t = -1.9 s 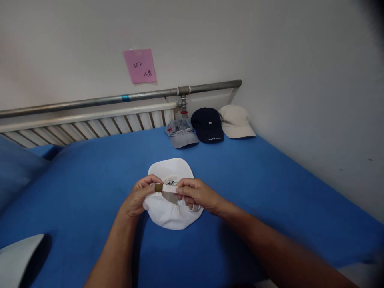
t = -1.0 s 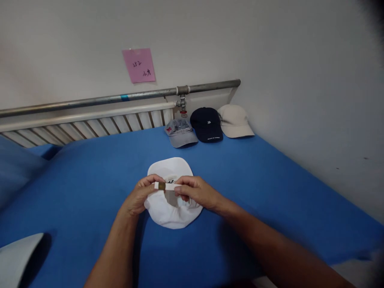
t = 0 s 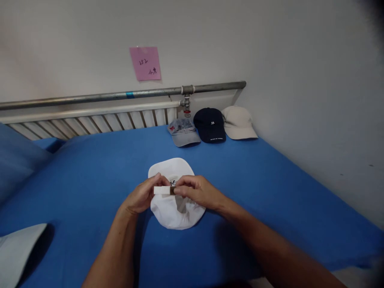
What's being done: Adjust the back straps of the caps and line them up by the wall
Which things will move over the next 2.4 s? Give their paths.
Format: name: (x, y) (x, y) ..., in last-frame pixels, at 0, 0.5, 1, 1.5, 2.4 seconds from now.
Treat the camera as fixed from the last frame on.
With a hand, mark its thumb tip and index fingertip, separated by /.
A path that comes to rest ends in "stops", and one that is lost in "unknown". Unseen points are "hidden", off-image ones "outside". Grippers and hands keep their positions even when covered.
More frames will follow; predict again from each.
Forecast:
left hand: (161, 172)/(169, 188) (172, 197)/(170, 199) (173, 193)/(167, 198) (171, 192)/(164, 197) (151, 184)/(150, 189)
right hand: (175, 190)/(176, 194) (173, 194)/(180, 201) (175, 191)/(178, 199) (173, 190)/(179, 198) (196, 189)/(189, 179)

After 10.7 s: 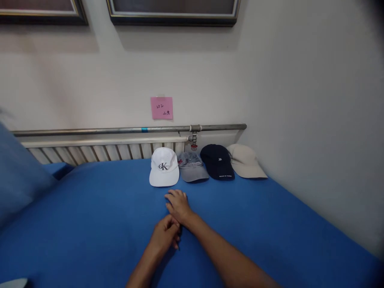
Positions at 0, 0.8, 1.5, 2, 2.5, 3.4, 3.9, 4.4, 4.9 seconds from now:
pale white cap with small navy pony logo: (14, 284) (14, 284) (134, 221) (222, 204) (205, 263) (202, 265) outside (195, 262) (199, 249)
left hand: (183, 223)/(178, 226) outside (126, 248)/(126, 243) (169, 204)/(166, 192) (172, 235)/(174, 231) (167, 231)/(169, 231) (171, 234)/(171, 234) (176, 240)/(173, 234) (180, 242)/(179, 235)
right hand: (167, 204)/(163, 197) (171, 203)/(170, 198) (190, 218)/(185, 207) unknown

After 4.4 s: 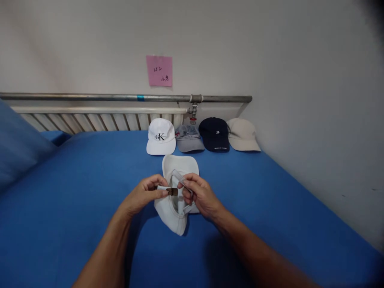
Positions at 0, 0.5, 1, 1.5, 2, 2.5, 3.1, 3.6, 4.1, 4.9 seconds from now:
right hand: (183, 180)/(184, 181) (180, 186)/(181, 187) (182, 184)/(183, 188) (180, 187)/(178, 191) (179, 188)/(180, 189) (179, 192)/(179, 193) (177, 192)/(178, 194) (176, 192)/(178, 194) (176, 192)/(179, 195) (175, 191)/(177, 192)

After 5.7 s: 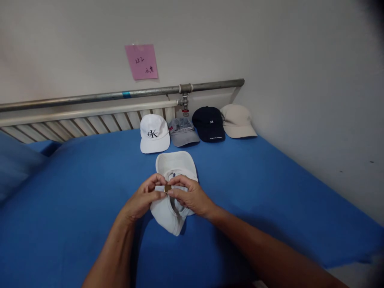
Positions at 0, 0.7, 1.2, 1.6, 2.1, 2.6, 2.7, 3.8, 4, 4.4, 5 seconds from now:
left hand: (169, 193)/(165, 185) (168, 189)/(166, 182) (169, 189)/(167, 181) (170, 189)/(168, 181) (172, 188)/(170, 182) (170, 187)/(169, 181) (171, 187)/(169, 182) (170, 186)/(168, 181) (168, 185)/(165, 178) (168, 185)/(166, 178) (171, 189)/(170, 181)
right hand: (168, 191)/(169, 186) (175, 183)/(176, 185) (176, 184)/(176, 184) (175, 184)/(177, 184) (175, 184)/(177, 185) (176, 184)/(178, 183) (175, 186)/(178, 184) (176, 185)/(178, 188) (176, 186)/(179, 187) (178, 182)/(181, 183) (176, 188)/(180, 188)

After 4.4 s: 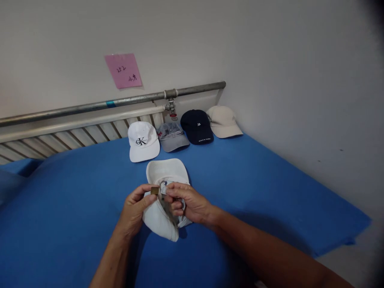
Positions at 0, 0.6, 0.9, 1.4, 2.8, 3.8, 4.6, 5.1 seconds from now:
pale white cap with small navy pony logo: (166, 199) (167, 201) (167, 201) (166, 202) (168, 208) (168, 209) (169, 209) (166, 213)
left hand: (157, 195)/(155, 187) (159, 199)/(158, 191) (158, 199)/(160, 191) (157, 197)/(157, 191) (157, 203)/(157, 199) (158, 207)/(157, 201) (162, 205)/(159, 202) (147, 190)/(162, 197)
right hand: (165, 191)/(170, 191) (163, 198)/(169, 197) (163, 198)/(169, 198) (163, 195)/(166, 197) (163, 207)/(164, 208) (166, 208)/(167, 210) (167, 207)/(165, 203) (168, 207)/(166, 201)

